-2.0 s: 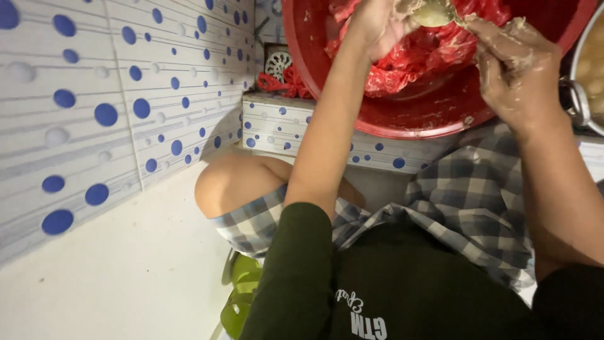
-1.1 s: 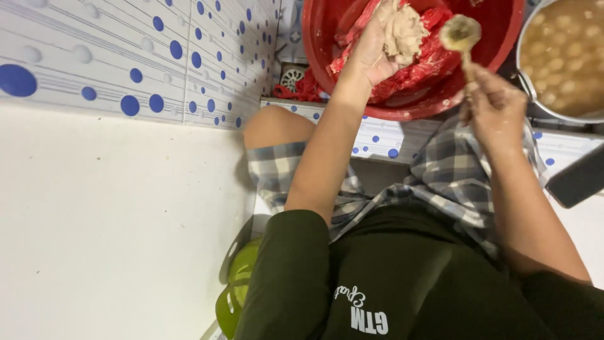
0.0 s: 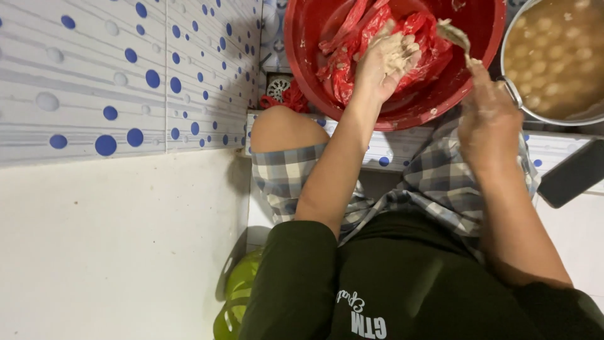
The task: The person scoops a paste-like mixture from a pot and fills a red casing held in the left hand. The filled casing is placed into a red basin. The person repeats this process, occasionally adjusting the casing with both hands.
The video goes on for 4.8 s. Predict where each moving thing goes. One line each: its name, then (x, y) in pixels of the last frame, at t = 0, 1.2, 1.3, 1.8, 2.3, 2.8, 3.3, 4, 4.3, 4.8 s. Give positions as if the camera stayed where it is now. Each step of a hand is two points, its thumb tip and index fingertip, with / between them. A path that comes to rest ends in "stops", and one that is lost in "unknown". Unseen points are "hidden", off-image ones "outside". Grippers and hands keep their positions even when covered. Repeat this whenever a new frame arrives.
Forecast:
gold metal spoon: (461, 42) (441, 50) (456, 40) (456, 61) (495, 46) (468, 63) (472, 66) (473, 64) (478, 57) (479, 42)
lump of beige paste: (398, 53) (416, 58) (415, 57) (411, 53) (403, 48) (408, 51) (412, 59) (414, 58) (411, 51) (415, 55)
left hand: (399, 38)/(398, 22) (439, 77)/(433, 51) (436, 61)/(429, 57) (426, 44)/(429, 46) (435, 59)/(420, 53) (421, 33)/(423, 45) (440, 69)/(431, 61) (442, 69)/(433, 53) (438, 61)/(435, 48) (446, 67)/(434, 53)
right hand: (484, 103)/(466, 64) (479, 90)/(457, 63) (486, 88)/(467, 58) (465, 93)/(459, 76) (497, 86)/(491, 67) (476, 93)/(467, 80) (479, 96)/(468, 90) (479, 95)/(471, 82) (487, 89)/(477, 91) (503, 76)/(491, 74)

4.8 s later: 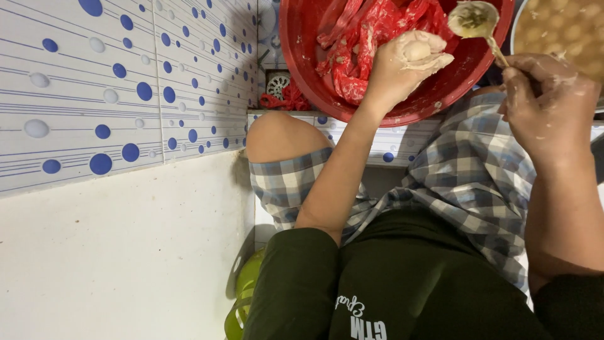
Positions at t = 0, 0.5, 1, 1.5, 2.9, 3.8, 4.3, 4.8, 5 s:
gold metal spoon: (486, 34) (493, 20) (461, 29) (434, 51) (593, 96) (597, 89) (492, 84) (448, 84) (424, 72)
lump of beige paste: (417, 51) (416, 52) (420, 53) (415, 69) (396, 67) (395, 70) (408, 65) (423, 42) (393, 38)
beige paste ball: hidden hidden (419, 48) (413, 51) (580, 92) hidden hidden hidden hidden
left hand: (451, 62)/(438, 47) (431, 35)/(425, 61) (447, 67)/(442, 53) (431, 68)/(430, 56) (411, 71)/(386, 65) (412, 70)/(385, 67) (429, 50)/(397, 57) (448, 60)/(442, 65) (397, 29)/(402, 25)
right hand: (514, 70)/(500, 69) (523, 57)/(516, 53) (501, 54)/(503, 53) (466, 70)/(467, 76) outside outside (527, 111)/(518, 102) (473, 93)/(466, 98) (465, 83)/(457, 85)

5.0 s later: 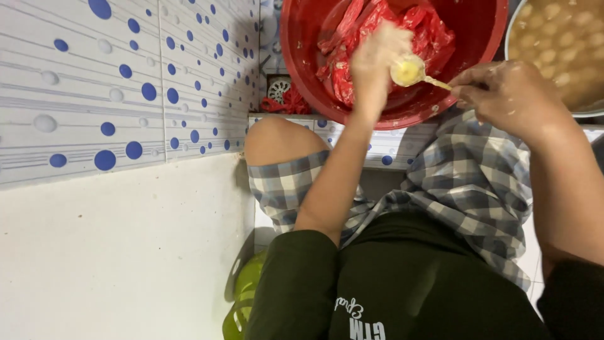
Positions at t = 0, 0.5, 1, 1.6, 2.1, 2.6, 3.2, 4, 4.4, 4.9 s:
gold metal spoon: (421, 76) (437, 63) (435, 63) (436, 64) (437, 65) (435, 62) (436, 62) (449, 36) (428, 60) (507, 41)
lump of beige paste: (391, 43) (356, 43) (391, 54) (403, 48) (410, 51) (404, 54) (403, 50) (408, 61) (411, 74) (398, 76)
beige paste ball: hidden hidden hidden hidden hidden hidden (402, 46) (407, 56) (405, 58) (493, 31)
left hand: (394, 35)/(400, 32) (388, 40)/(359, 55) (410, 46)/(408, 41) (435, 55)/(408, 64) (437, 63)/(427, 44) (421, 42)/(420, 41) (430, 55)/(408, 62) (436, 71)/(435, 61) (426, 75)/(420, 66) (392, 84)/(396, 84)
right hand: (461, 87)/(453, 89) (446, 85)/(443, 89) (444, 85)/(439, 87) (444, 84)/(440, 86) (443, 81)/(440, 89) (442, 81)/(440, 88) (442, 82)/(441, 88) (481, 66)/(476, 58) (457, 85)/(455, 83) (528, 70)/(522, 69)

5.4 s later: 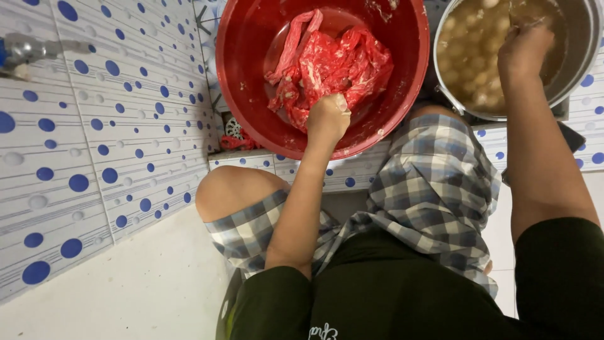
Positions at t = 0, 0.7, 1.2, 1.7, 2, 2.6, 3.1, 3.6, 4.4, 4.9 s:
gold metal spoon: (508, 13) (371, 93) (343, 114) (331, 126) (357, 104) (333, 128) (326, 109) (330, 118) (342, 115) (355, 120)
lump of beige paste: (340, 104) (336, 106) (317, 115) (312, 99) (308, 117) (304, 115) (309, 104) (313, 113) (328, 101) (334, 108)
left hand: (337, 113)/(336, 118) (334, 82)/(339, 78) (304, 81)/(316, 80) (291, 76)/(315, 83) (285, 79)/(302, 94) (277, 87)/(290, 106) (276, 83)/(302, 69) (272, 87)/(314, 69) (275, 89)/(330, 72) (291, 84)/(343, 89)
right hand: (523, 37)/(531, 35) (396, 118)/(390, 109) (370, 142)/(358, 129) (375, 157)/(352, 136) (385, 134)/(371, 123) (358, 153)/(348, 143) (377, 141)/(347, 126) (369, 147)/(345, 129) (373, 134)/(351, 121) (384, 139)/(374, 142)

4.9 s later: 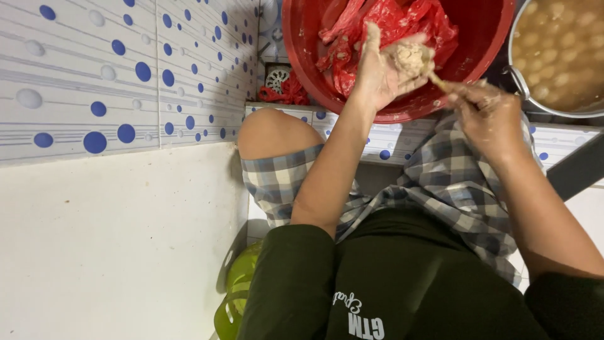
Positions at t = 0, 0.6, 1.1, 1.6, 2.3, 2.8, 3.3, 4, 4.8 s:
gold metal spoon: (429, 74) (429, 64) (438, 61) (440, 64) (437, 62) (437, 66) (436, 64) (439, 62) (465, 36)
lump of beige paste: (410, 59) (407, 67) (391, 57) (408, 49) (405, 53) (414, 49) (416, 47) (411, 50) (409, 53)
left hand: (370, 26)/(421, 42) (403, 28)/(413, 65) (408, 38)/(408, 34) (432, 53)/(420, 57) (434, 62)/(425, 56) (443, 60)/(431, 44) (436, 46)/(423, 57) (443, 59)/(426, 59) (434, 65)/(416, 68)
right hand: (454, 99)/(445, 99) (495, 87)/(461, 74) (448, 90)/(443, 84) (446, 87)/(441, 82) (443, 86)/(439, 80) (443, 85)/(437, 81) (442, 85)/(438, 81) (446, 85)/(442, 80) (489, 66)/(481, 67)

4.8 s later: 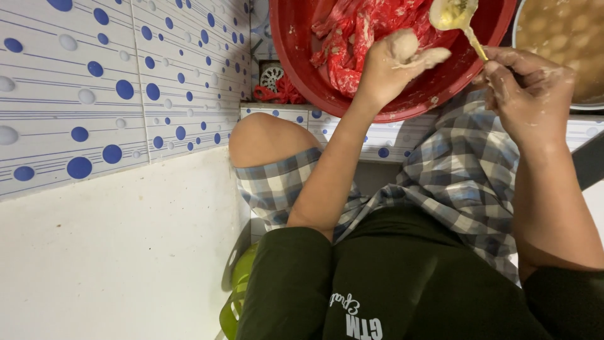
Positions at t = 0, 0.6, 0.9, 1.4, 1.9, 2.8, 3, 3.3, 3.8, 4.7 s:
gold metal spoon: (464, 26) (458, 34) (441, 39) (434, 69) outside (555, 6) (534, 1) outside (422, 28) (399, 43)
red plastic bag: (370, 28) (370, 28) (370, 28) (370, 28) (370, 28) (370, 28) (370, 28) (387, 39) (388, 47) (389, 54)
lump of beige paste: (404, 47) (409, 51) (406, 59) (398, 64) (392, 67) (392, 60) hidden hidden hidden hidden
beige paste ball: (404, 44) (409, 48) (403, 49) (414, 60) hidden hidden hidden hidden hidden hidden
left hand: (431, 60)/(412, 63) (442, 64)/(428, 47) (435, 66)/(434, 54) (401, 72)/(406, 71) (387, 68)/(388, 75) (390, 67)/(382, 71) (370, 33)/(371, 15) (337, 8)/(336, 19) (409, 79)/(405, 77) (355, 57)/(367, 55)
right hand: (491, 60)/(483, 60) (501, 78)/(485, 59) (489, 78)/(467, 60) (466, 87)/(459, 87) outside unknown

